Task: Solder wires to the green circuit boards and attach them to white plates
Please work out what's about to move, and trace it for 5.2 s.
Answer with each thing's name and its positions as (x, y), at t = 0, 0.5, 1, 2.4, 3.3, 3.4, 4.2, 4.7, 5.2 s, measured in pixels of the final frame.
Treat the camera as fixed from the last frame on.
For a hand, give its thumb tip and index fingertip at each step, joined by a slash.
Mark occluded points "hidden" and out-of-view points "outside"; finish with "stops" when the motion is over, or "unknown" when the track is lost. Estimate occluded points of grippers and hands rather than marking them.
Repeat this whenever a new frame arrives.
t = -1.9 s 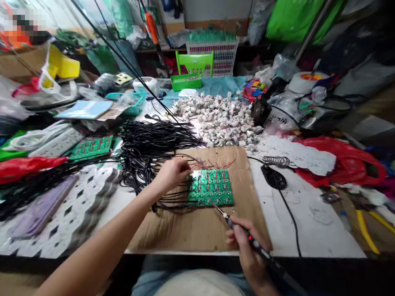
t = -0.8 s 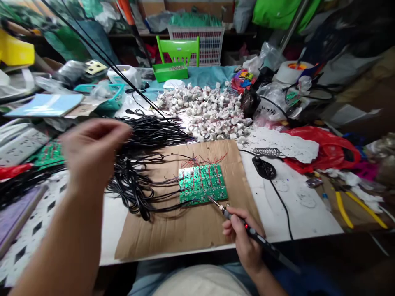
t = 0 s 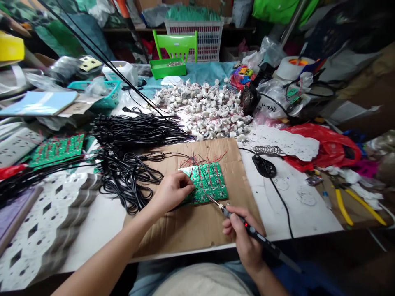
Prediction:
soldering iron: (250, 229) (240, 220) stops
right hand: (234, 215)/(226, 209) (223, 206)/(217, 202) stops

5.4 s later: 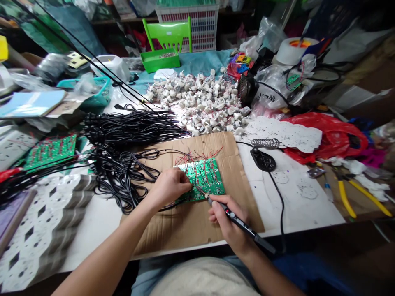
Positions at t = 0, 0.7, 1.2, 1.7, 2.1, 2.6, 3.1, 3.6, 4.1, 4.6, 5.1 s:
soldering iron: (234, 217) (238, 216) (239, 216) (240, 215) (241, 216) (239, 215) (235, 208) (227, 200) (226, 202) stops
black power cord: hidden (141, 154) (141, 154) (135, 155) (122, 158) (121, 165) (123, 165) (125, 164) stops
left hand: (188, 184)/(184, 189) (188, 184)/(185, 188) (187, 185)/(184, 188) (178, 151)/(180, 152) (178, 147)/(176, 149) (182, 168)/(181, 172) (183, 172)/(186, 176) stops
right hand: (216, 204)/(210, 199) (220, 201)/(214, 196) (220, 201)/(215, 196) (221, 202)/(216, 196) (222, 201)/(216, 195) (221, 200)/(217, 195) (217, 193)/(213, 189) (210, 188)/(207, 185) (209, 190)/(205, 185) stops

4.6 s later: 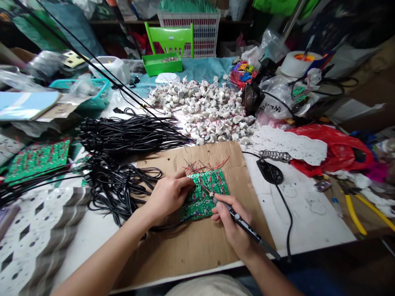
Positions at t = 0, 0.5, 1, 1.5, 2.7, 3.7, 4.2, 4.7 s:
soldering iron: (238, 219) (236, 218) (238, 218) (238, 217) (245, 213) (248, 214) (277, 234) (275, 249)
black power cord: hidden hidden hidden hidden (119, 167) (128, 189) (133, 201) (137, 207)
left hand: (188, 185)/(193, 189) (188, 185)/(193, 188) (188, 185)/(193, 189) (188, 185)/(193, 189) (187, 169)/(187, 169) unknown
right hand: (219, 204)/(214, 198) (216, 205)/(212, 198) (219, 204)/(215, 197) (220, 204)/(216, 196) (229, 198)/(222, 194) (231, 196)/(223, 192) (259, 213)/(250, 206) (254, 231)/(247, 222)

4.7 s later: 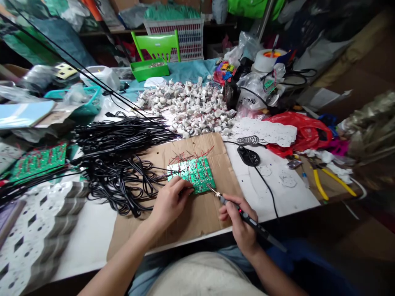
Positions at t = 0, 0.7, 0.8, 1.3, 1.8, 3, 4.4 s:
soldering iron: (244, 215) (244, 215) (244, 216) (241, 218) (239, 222) (240, 218) (239, 217)
left hand: (190, 188)/(191, 190) (188, 193)/(196, 195) (189, 193)/(195, 196) (189, 193)/(195, 196) (189, 194)/(195, 196) (188, 194)/(194, 196) (158, 130)/(158, 132)
right hand: (228, 203)/(224, 198) (226, 203)/(222, 198) (226, 204)/(222, 198) (225, 209)/(218, 204) (222, 211)/(216, 207) (224, 208)/(217, 203) (226, 206)/(219, 202)

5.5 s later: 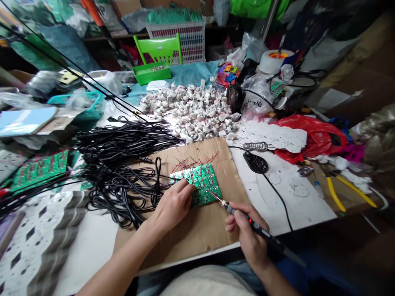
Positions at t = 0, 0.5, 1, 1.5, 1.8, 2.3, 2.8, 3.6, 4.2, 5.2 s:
soldering iron: (254, 224) (244, 218) (241, 218) (241, 219) (241, 218) (237, 218) (240, 218) (243, 216) stops
black power cord: hidden hidden hidden hidden hidden hidden hidden hidden (125, 143) (110, 144)
left hand: (189, 191)/(195, 192) (189, 192)/(197, 193) (188, 192)/(196, 194) (189, 193)/(196, 195) (189, 193)/(196, 194) (188, 192)/(196, 192) (189, 191)/(195, 192) (187, 194)/(194, 196) (166, 145)/(169, 145) (155, 137)/(158, 139)
right hand: (237, 211)/(230, 206) (227, 205)/(221, 201) (224, 206)/(218, 202) (224, 206)/(218, 202) (225, 206)/(219, 201) (221, 207)/(216, 201) (223, 205)/(218, 199) (226, 204)/(221, 199) stops

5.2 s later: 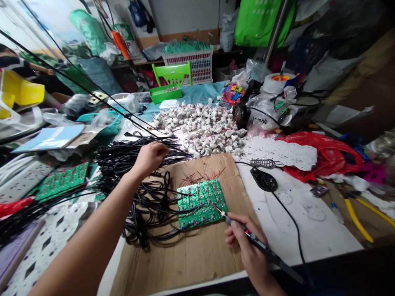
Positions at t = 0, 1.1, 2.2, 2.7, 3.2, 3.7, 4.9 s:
soldering iron: (251, 236) (256, 236) (245, 223) (242, 223) (241, 223) (240, 222) (244, 221)
black power cord: (128, 158) (121, 176) (140, 195) stops
left hand: (167, 152)/(170, 153) (171, 164)/(179, 164) (194, 195)/(202, 194) stops
right hand: (235, 223)/(228, 217) (239, 222)/(234, 216) (228, 209)/(224, 205) (224, 210)/(221, 206) (225, 210)/(220, 205) (222, 209)/(219, 204) (227, 208)/(224, 203)

